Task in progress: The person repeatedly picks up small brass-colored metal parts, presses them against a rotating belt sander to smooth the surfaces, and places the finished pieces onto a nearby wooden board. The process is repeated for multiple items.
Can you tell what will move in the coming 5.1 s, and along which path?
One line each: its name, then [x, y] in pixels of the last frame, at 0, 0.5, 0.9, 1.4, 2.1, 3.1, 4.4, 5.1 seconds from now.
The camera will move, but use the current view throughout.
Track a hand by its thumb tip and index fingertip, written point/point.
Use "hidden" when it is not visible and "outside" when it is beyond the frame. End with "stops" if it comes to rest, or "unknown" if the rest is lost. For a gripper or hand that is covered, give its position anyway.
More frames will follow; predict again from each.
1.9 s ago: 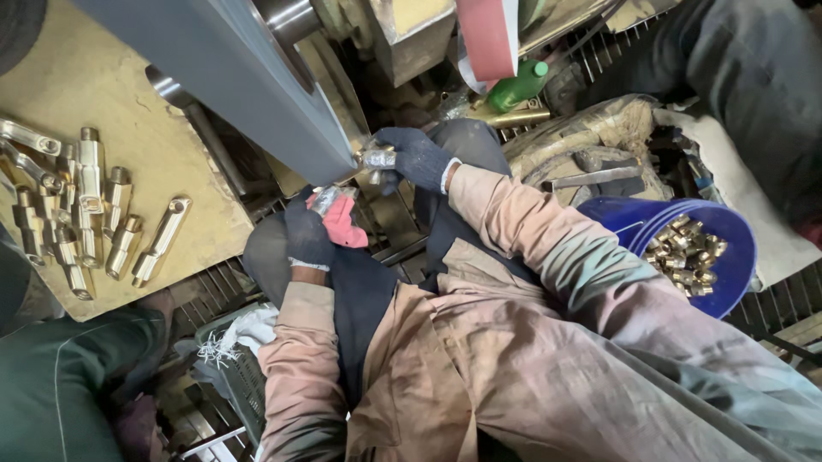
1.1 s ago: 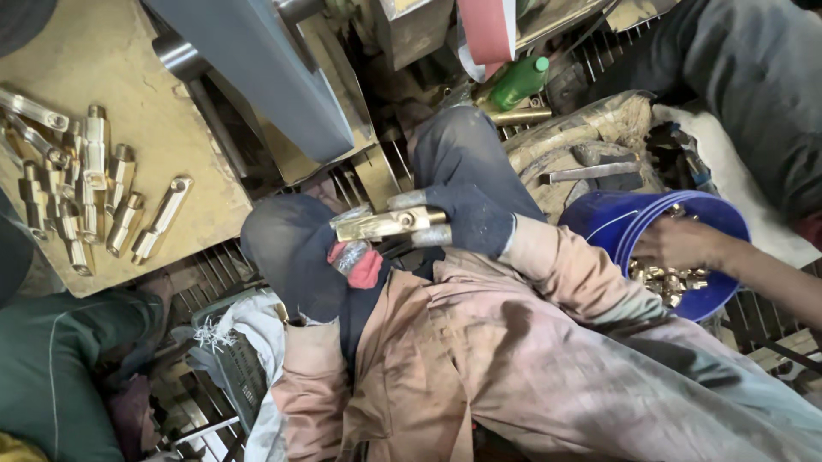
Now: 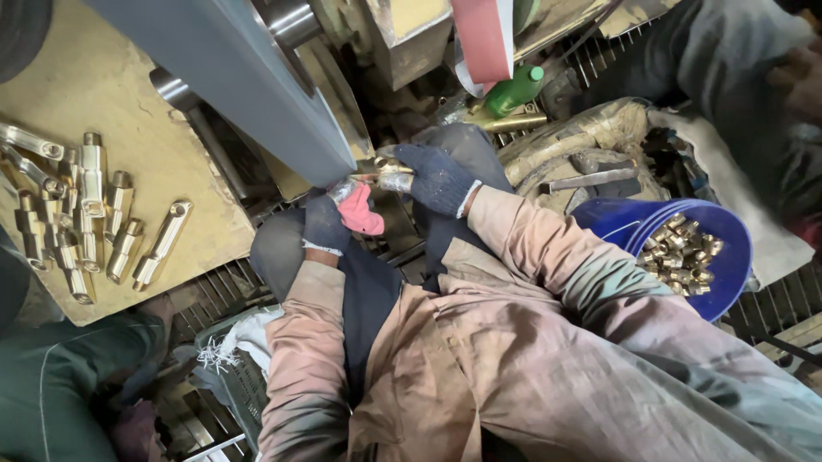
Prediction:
brass faucet body with threaded end: [366, 172] [362, 171] [361, 170] [371, 165] [370, 164] [360, 164] [424, 261] [388, 184]
right hand: [385, 181]/[382, 153] [379, 176]/[374, 156] [379, 171]/[374, 146] [391, 165]/[391, 148] [391, 165]/[391, 147] [363, 160]/[377, 147] [456, 279]/[432, 234] [409, 195]/[400, 165]

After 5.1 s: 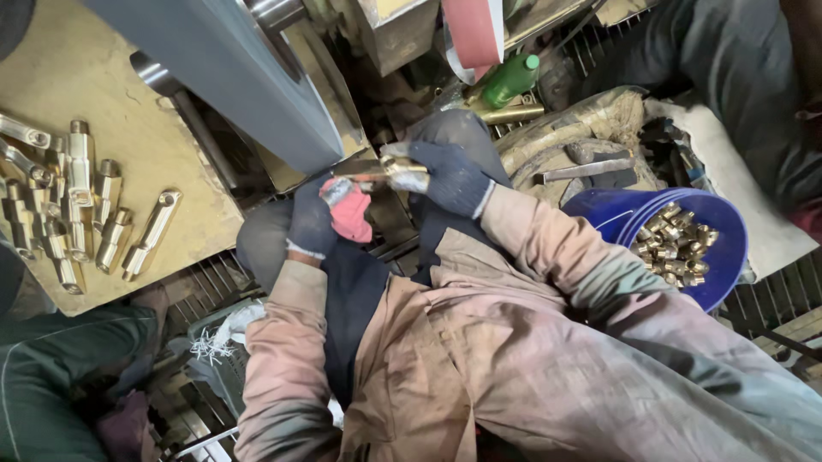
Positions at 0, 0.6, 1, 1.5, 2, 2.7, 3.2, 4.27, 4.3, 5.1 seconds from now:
brass faucet body with threaded end: [375, 171] [353, 154] [351, 149] [369, 195] [399, 246] [400, 244] [347, 171] [353, 191] [353, 191] [354, 198]
right hand: [397, 182]/[388, 151] [375, 156]/[371, 138] [365, 153]/[370, 132] [394, 211]/[382, 175] [431, 266]/[407, 221] [434, 257]/[405, 218] [370, 164]/[356, 147] [371, 230]/[369, 200] [370, 229]/[368, 198] [368, 220]/[361, 207]

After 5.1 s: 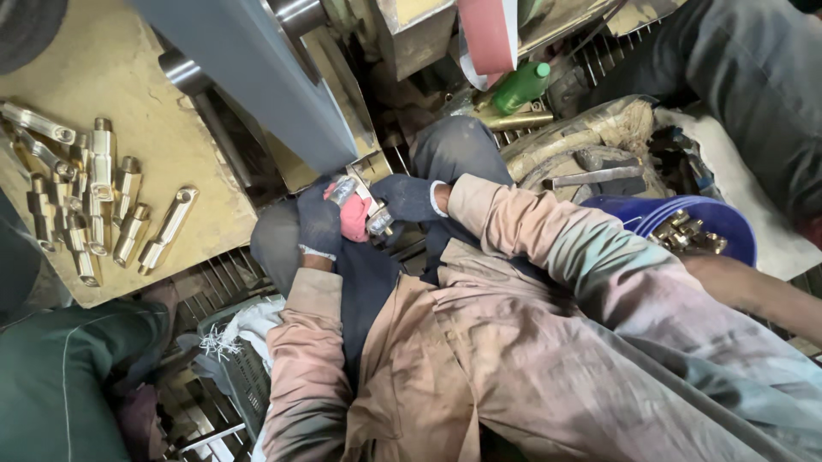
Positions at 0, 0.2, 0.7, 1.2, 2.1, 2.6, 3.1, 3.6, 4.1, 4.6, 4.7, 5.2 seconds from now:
brass faucet body with threaded end: [366, 199] [368, 206] [343, 269] [209, 360] hidden hidden hidden hidden hidden hidden hidden hidden
brass faucet body with threaded end: [131, 234] [131, 234] [131, 234] [131, 234] [131, 234] [131, 234] [131, 234] [135, 214] [84, 265] [326, 254] [347, 246] [380, 230]
left hand: [371, 197]/[355, 187] [374, 215]/[357, 204] [352, 281]/[331, 275] [217, 354]/[204, 355] [333, 372]/[325, 378] [253, 347]/[251, 341] [134, 260]/[114, 252] [132, 215]/[121, 215] [90, 261]/[71, 261] [323, 278]/[310, 253] [332, 269]/[321, 243] [315, 295]/[267, 279]
right hand: [380, 221]/[372, 208] [388, 238]/[382, 212] [380, 253]/[371, 228] [376, 250]/[370, 240] [366, 245]/[356, 228] [371, 237]/[367, 223] [376, 230]/[378, 219] [375, 227]/[373, 214] [375, 226]/[374, 212] [375, 283]/[345, 245] [384, 279]/[364, 251] [406, 244]/[385, 219]

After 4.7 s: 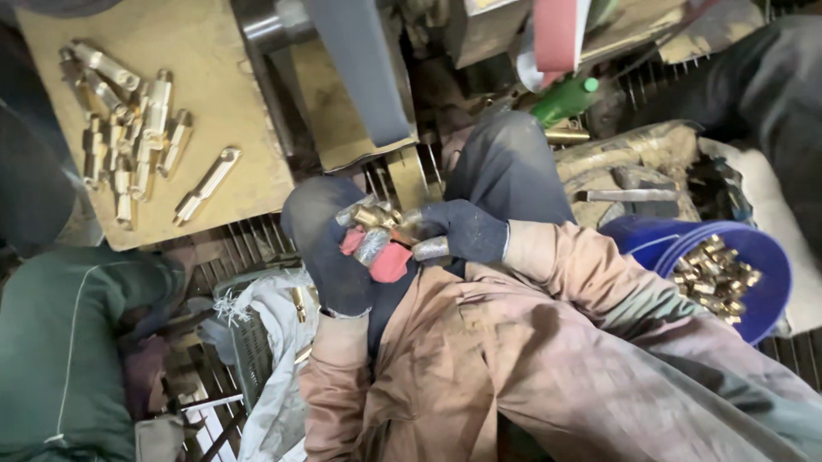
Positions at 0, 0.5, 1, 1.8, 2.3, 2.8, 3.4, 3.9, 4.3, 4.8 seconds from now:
brass faucet body with threaded end: [383, 222] [418, 210] [425, 215] [416, 144] [412, 139] [419, 150] [413, 144] [406, 148] [416, 163] [399, 178]
left hand: [372, 235]/[365, 209] [347, 262]/[308, 236] [385, 235]/[377, 216] [394, 166]/[388, 158] [394, 163]/[390, 151] [390, 179]/[388, 164] [394, 166]/[394, 148] [408, 167]/[409, 153] [413, 194]/[412, 177] [363, 185]/[372, 182]
right hand: [418, 255]/[402, 226] [447, 222]/[429, 196] [453, 224]/[438, 195] [447, 130]/[438, 115] [439, 119]/[433, 112] [453, 146]/[443, 122] [445, 127]/[435, 117] [420, 138]/[423, 118] [436, 166]/[437, 145] [432, 176]/[429, 153]

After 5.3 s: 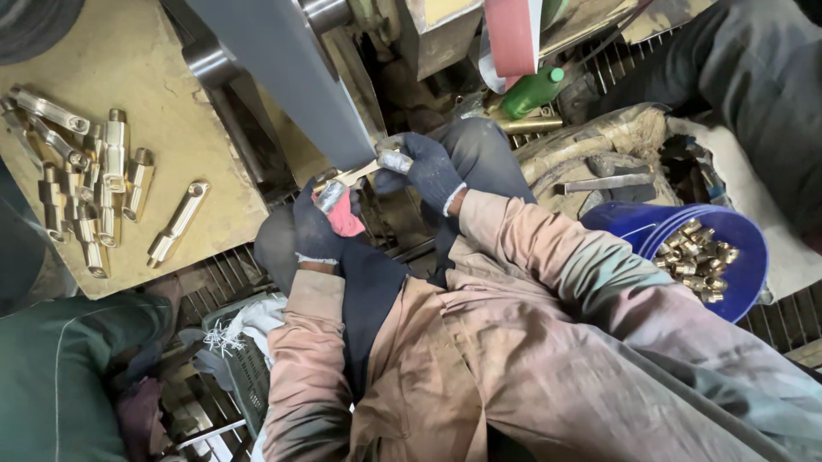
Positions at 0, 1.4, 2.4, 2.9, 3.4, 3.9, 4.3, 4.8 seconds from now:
brass faucet body with threaded end: [358, 172] [411, 212] [406, 215] [373, 163] [369, 165] [374, 163] [387, 213] [337, 192]
left hand: [315, 171]/[328, 169] [413, 251]/[404, 237] [367, 234]/[364, 228] [364, 196]/[355, 189] [372, 190]/[363, 179] [383, 186]/[376, 172] [365, 232]/[359, 217] [314, 217]/[308, 204]
right hand: [387, 156]/[382, 150] [425, 211]/[400, 191] [439, 224]/[417, 198] [396, 159]/[385, 142] [387, 165]/[385, 138] [378, 174]/[388, 144] [411, 227]/[400, 186] [370, 179]/[362, 182]

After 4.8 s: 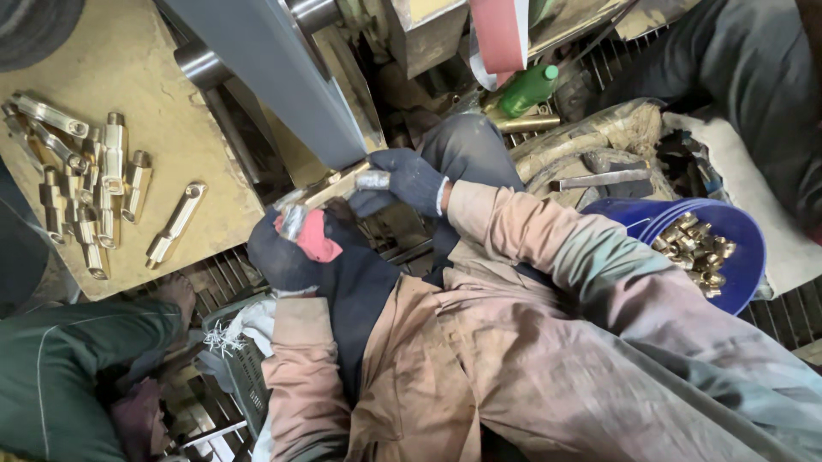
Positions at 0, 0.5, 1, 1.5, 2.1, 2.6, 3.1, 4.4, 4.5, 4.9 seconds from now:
brass faucet body with threaded end: [329, 190] [334, 178] [340, 176] [390, 224] [402, 238] [368, 167] [363, 159] [394, 183] [393, 170] [382, 159]
left hand: [305, 215]/[301, 202] [318, 196]/[310, 185] [332, 187]/[320, 177] [362, 262]/[357, 242] [366, 258]/[361, 235] [345, 192]/[342, 183] [361, 205]/[351, 192] [381, 226]/[373, 209] [380, 218]/[374, 201] [375, 206]/[369, 188]
right hand: [361, 176]/[353, 180] [357, 163]/[345, 163] [354, 162]/[340, 164] [421, 207]/[397, 184] [430, 247]/[406, 211] [390, 163]/[376, 145] [378, 146]/[373, 140] [419, 203]/[412, 165] [412, 188]/[410, 157] [399, 168]/[397, 144]

